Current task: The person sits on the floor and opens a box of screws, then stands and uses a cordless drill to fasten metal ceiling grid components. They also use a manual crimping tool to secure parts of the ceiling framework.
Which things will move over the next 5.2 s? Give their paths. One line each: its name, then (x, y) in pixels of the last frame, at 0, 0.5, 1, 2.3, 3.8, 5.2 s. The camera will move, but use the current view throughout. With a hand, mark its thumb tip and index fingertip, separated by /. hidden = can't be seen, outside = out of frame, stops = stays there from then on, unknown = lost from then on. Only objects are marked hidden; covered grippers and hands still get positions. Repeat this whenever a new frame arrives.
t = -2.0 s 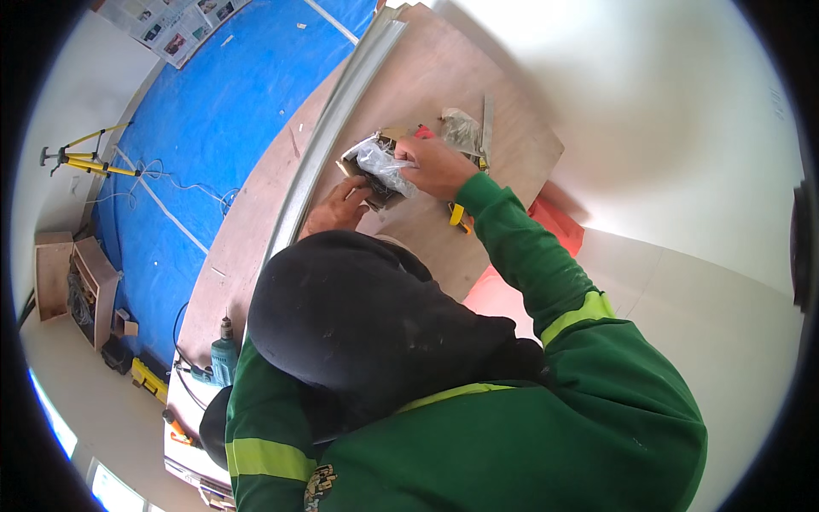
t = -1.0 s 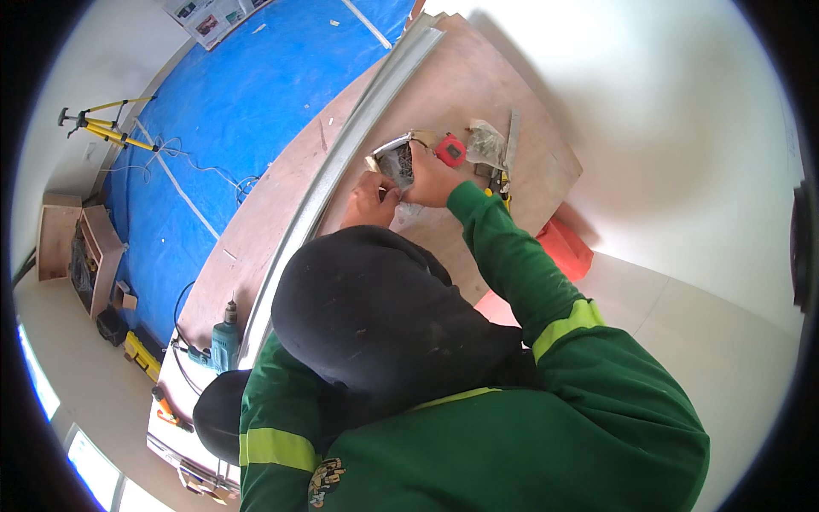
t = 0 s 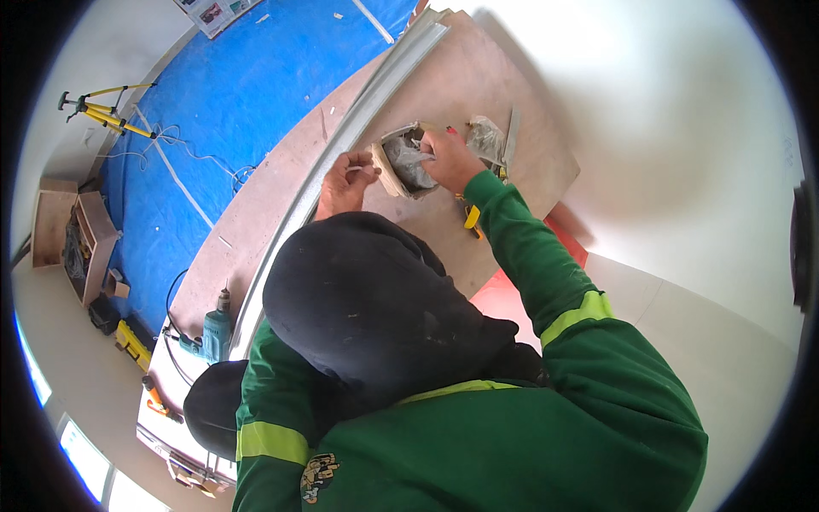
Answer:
small open cardboard box of rivets: (407, 160) (414, 166) (411, 161) (385, 184) (141, 295) (200, 300)
clear plastic bag of fasteners: (409, 161) (419, 164) (424, 159) (373, 174) (112, 273) (172, 275)
left hand: (370, 168)/(369, 157) (412, 176)/(416, 134) (416, 176)/(403, 160) (366, 186)/(363, 158) (125, 283)/(90, 273) (179, 290)/(151, 263)
right hand: (424, 160)/(428, 152) (417, 148)/(419, 138) (447, 146)/(452, 137) (418, 191)/(421, 194) (156, 270)/(152, 264) (214, 272)/(218, 248)

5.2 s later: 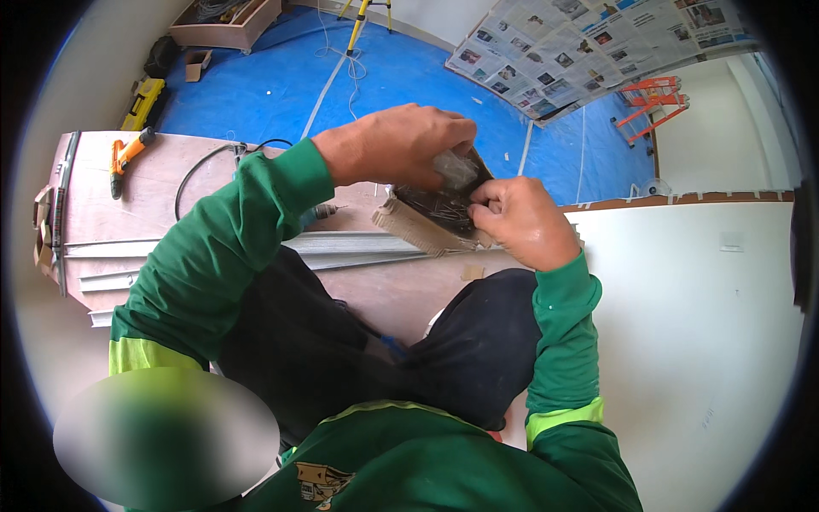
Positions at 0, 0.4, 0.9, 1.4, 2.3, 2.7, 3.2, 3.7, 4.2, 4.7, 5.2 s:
small open cardboard box of rivets: (438, 201) (432, 201) (448, 188) (453, 193) (467, 190) (449, 204) (452, 218) (447, 226) (440, 227) (458, 216) (463, 211)
clear plastic bag of fasteners: (456, 170) (446, 166) (462, 149) (464, 151) (476, 151) (461, 168) (465, 190) (467, 201) (460, 202) (455, 183) (461, 174)
left hand: (437, 177)/(459, 147) (429, 174)/(451, 147) (441, 158)/(467, 130) (444, 159)/(473, 129) (449, 156)/(489, 132) (438, 177)/(467, 149) (439, 194)/(472, 169) (449, 194)/(468, 179) (436, 205)/(465, 182) (435, 193)/(467, 166) (435, 183)/(473, 158)
right hand: (475, 209)/(477, 202) (475, 204)/(474, 202) (486, 204)/(485, 198) (496, 200)/(495, 191) (513, 204)/(516, 191) (488, 211)/(490, 205) (473, 249)/(460, 240) (472, 256)/(457, 247) (466, 254)/(454, 248) (535, 178)/(513, 161) (568, 165)/(550, 148)

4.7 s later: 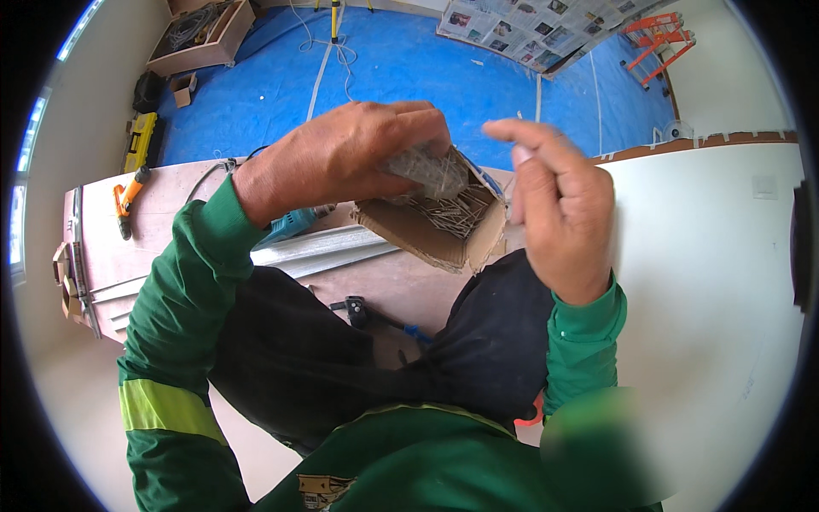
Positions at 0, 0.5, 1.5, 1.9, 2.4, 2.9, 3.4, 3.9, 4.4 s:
small open cardboard box of rivets: (438, 209) (445, 201) (447, 158) (453, 136) (445, 107) (434, 128) (434, 129) (440, 134) (440, 141)
clear plastic bag of fasteners: (427, 170) (435, 157) (424, 113) (441, 92) (441, 125) (439, 155) (441, 151) (447, 156) (442, 161)
left hand: (408, 186)/(438, 147) (407, 174)/(445, 136) (409, 124)/(426, 77) (415, 113)/(447, 57) (473, 245)/(494, 158) (489, 262)/(548, 218) (489, 266)/(556, 218) (493, 270)/(557, 219) (497, 266)/(560, 219)
right hand: (521, 148)/(489, 131) (565, 124)/(539, 106) (509, 113)/(489, 102) (525, 94)/(492, 84) (527, 99)/(485, 82) (513, 111)/(482, 78) (511, 120)/(490, 79) (514, 118)/(495, 86) (511, 113)/(487, 86)

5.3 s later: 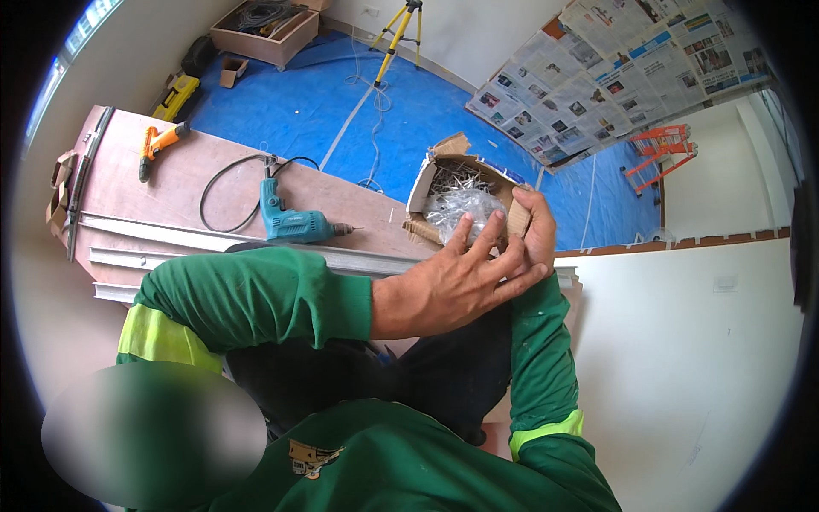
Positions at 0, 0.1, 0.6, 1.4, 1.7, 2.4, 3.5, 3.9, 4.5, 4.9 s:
small open cardboard box of rivets: (467, 201) (467, 201) (462, 169) (464, 219) (466, 220) (457, 222) (168, 192) stops
clear plastic bag of fasteners: (466, 214) (468, 213) hidden hidden (477, 214) (461, 218) (164, 195) stops
left hand: (490, 296)/(544, 265) (489, 296)/(545, 266) (538, 251)/(593, 210) (469, 258)/(506, 169) (468, 262)/(494, 170) (469, 242)/(469, 177) (154, 173)/(138, 158) (241, 143)/(234, 142) (237, 137)/(230, 143) (240, 143)/(233, 151)
right hand: (521, 191)/(503, 174) (520, 193)/(505, 176) (543, 193)/(532, 170) (529, 182)/(502, 171) (523, 180)/(494, 172) (521, 179)/(488, 173) (489, 210)/(487, 203) (495, 237)/(505, 217) (479, 105)/(495, 97) (611, 29)/(613, 21)

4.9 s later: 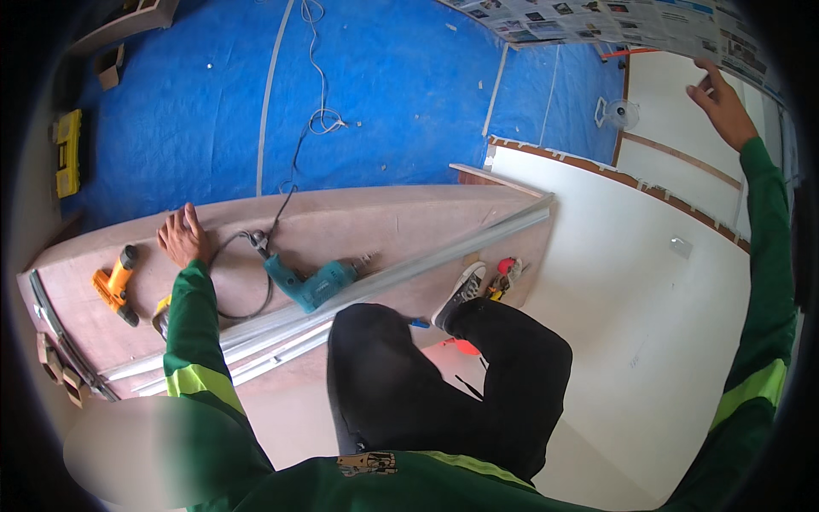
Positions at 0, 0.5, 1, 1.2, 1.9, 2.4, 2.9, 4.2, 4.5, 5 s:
left hand: (190, 205)/(183, 207) (192, 206)/(187, 208) (202, 209)/(198, 215) (197, 196)/(193, 205) (191, 193)/(190, 206) (286, 284)/(283, 291) (344, 371)/(348, 369) (283, 357)/(287, 351) (288, 372)/(290, 363) (304, 373)/(310, 367)

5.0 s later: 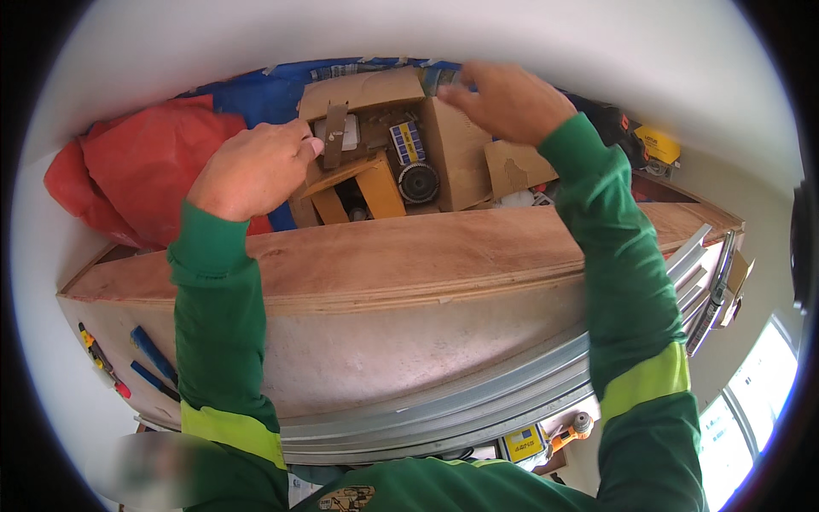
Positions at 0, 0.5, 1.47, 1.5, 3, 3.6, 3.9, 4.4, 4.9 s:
left hand: (313, 144)/(296, 150) (337, 189)/(323, 191) (381, 171)/(371, 166) (390, 157)/(381, 151) (392, 135)/(383, 128) (373, 134)/(373, 129) (371, 155)/(368, 154) (376, 152)/(364, 153) (389, 130)/(392, 132)
right hand: (447, 90)/(478, 90) (419, 131)/(436, 121) (379, 364)/(364, 321) (377, 365)/(361, 322) (345, 388)/(316, 350) (344, 389)/(314, 351) (340, 387)/(308, 348) (334, 383)/(303, 344) (341, 385)/(306, 347)

